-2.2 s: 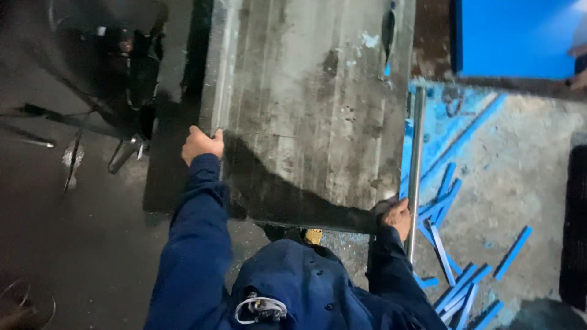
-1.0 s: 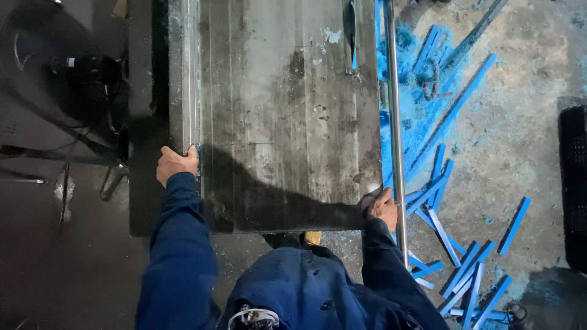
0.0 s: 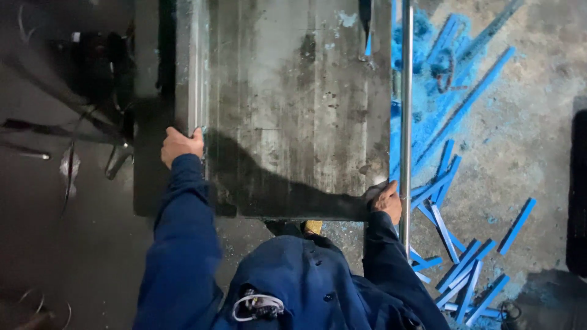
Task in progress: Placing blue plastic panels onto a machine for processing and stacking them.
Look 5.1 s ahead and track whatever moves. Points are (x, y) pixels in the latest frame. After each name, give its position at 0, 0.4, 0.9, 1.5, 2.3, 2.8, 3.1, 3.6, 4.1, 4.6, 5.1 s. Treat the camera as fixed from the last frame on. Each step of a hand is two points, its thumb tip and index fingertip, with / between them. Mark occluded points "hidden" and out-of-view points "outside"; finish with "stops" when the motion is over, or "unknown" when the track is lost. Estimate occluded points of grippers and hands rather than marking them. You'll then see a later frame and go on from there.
left hand: (197, 130)/(173, 135) (198, 130)/(173, 135) (197, 130)/(172, 134) (199, 131)/(176, 134) (196, 133)/(165, 107) (191, 140)/(174, 105) (193, 144)/(174, 107) (197, 140)/(174, 108) (245, 181)/(238, 144) (249, 194)/(246, 147) (249, 193)/(247, 146)
right hand: (393, 181)/(387, 192) (394, 182)/(388, 195) (392, 181)/(386, 193) (363, 181)/(381, 171) (307, 176)/(325, 156) (299, 181)/(318, 152) stops

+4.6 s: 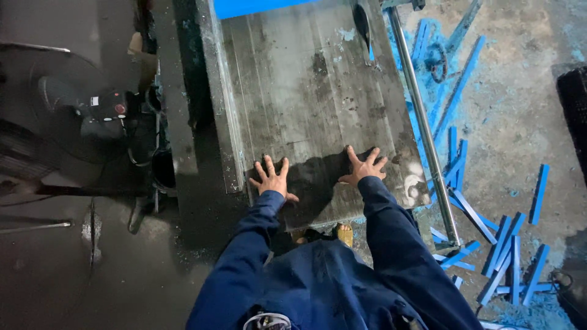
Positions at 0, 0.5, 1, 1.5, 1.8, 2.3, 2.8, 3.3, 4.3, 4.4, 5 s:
left hand: (297, 202)/(285, 158) (297, 201)/(286, 158) (296, 202)/(286, 157) (297, 203)/(286, 158) (297, 203)/(286, 158) (298, 203)/(287, 158) (298, 202)/(287, 157) (297, 202)/(287, 157) (303, 190)/(298, 150) (303, 189)/(298, 150) (311, 147)/(290, 128)
right hand: (338, 182)/(349, 147) (338, 182)/(350, 148) (340, 183)/(349, 148) (339, 183)/(351, 148) (338, 183)/(351, 149) (339, 183)/(351, 148) (339, 184)/(350, 149) (340, 182)/(351, 148) (344, 181)/(350, 144) (344, 180)/(350, 144) (323, 95)/(330, 70)

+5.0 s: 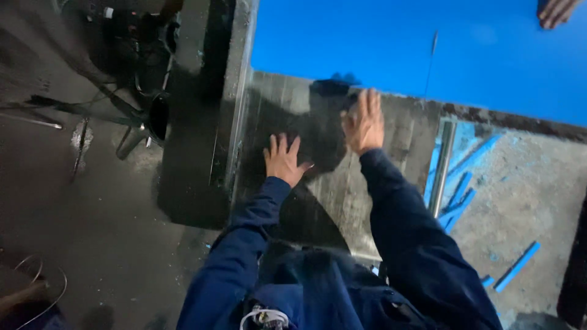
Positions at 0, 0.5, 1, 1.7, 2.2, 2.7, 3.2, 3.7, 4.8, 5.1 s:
blue plastic panel: (344, 41) (343, 35) (342, 46) (337, 83) (328, 135) (318, 206) (334, 201) (373, 209) outside outside
left hand: (311, 166)/(297, 137) (322, 65)/(311, 41) (318, 68)/(307, 42) (312, 105)/(301, 79) (300, 170)/(290, 146) (265, 233)/(238, 208) (253, 208)/(227, 193) (274, 218)/(247, 203) (460, 211)/(457, 188) (336, 174)/(328, 158)
right hand: (345, 116)/(364, 92) (343, 63)/(361, 40) (340, 76)/(356, 53) (334, 112)/(350, 90) (321, 178)/(339, 157) (325, 249)/(340, 232) (396, 259)/(411, 254) (421, 265)/(428, 258) (435, 294)/(455, 294) (408, 265)/(438, 258)

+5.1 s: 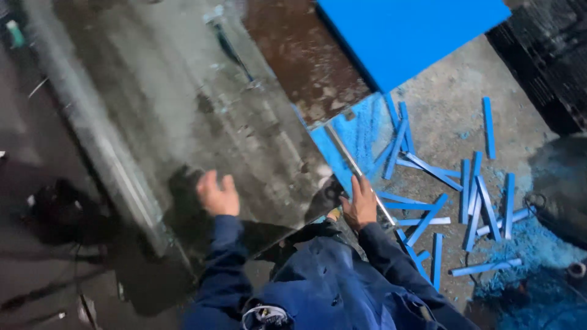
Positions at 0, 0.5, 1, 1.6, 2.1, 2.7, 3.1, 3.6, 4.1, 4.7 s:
left hand: (229, 180)/(213, 174) (158, 237)/(130, 239) (152, 225)/(131, 235) (150, 225)/(134, 237) stops
right hand: (341, 199)/(354, 177) (309, 210)/(318, 181) (306, 205)/(319, 182) (307, 206)/(318, 180) stops

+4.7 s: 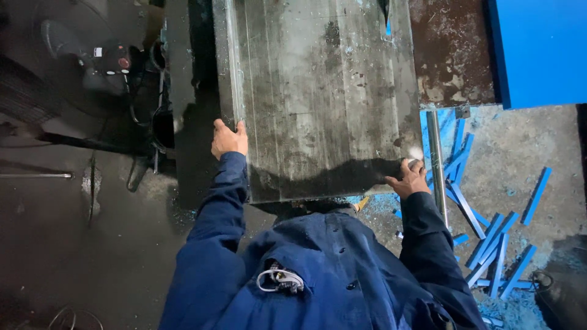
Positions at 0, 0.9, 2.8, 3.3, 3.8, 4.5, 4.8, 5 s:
left hand: (241, 123)/(221, 125) (246, 122)/(219, 112) unknown
right hand: (386, 179)/(405, 158) (386, 176)/(406, 157) (342, 150)/(347, 113) (344, 151)/(349, 114) (343, 150)/(349, 113) (345, 138)/(352, 114) (335, 54)/(342, 31) (331, 35)/(340, 14)

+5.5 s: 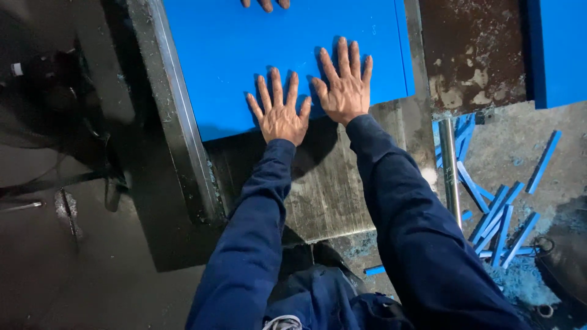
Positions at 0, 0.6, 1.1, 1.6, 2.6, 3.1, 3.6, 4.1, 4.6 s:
blue plastic panel: (292, 57) (301, 136) (328, 187) (328, 178) (377, 209) (538, 132) outside outside hidden
blue plastic offcut strip: (405, 48) (405, 48) (405, 48) (469, 75) hidden hidden hidden hidden hidden
left hand: (308, 100)/(294, 74) (327, 201)/(313, 177) (262, 253)/(233, 243) (248, 239)/(225, 240) (268, 239)/(238, 236) (416, 160)/(397, 153) (556, 128)/(553, 99) (393, 299)/(393, 285) (380, 315)/(378, 303)
right hand: (314, 80)/(323, 48) (332, 184)/(341, 155) (414, 149)/(436, 133) (464, 123)/(465, 124) (465, 240)/(458, 235) outside (504, 260)/(495, 257) outside/(393, 325) outside

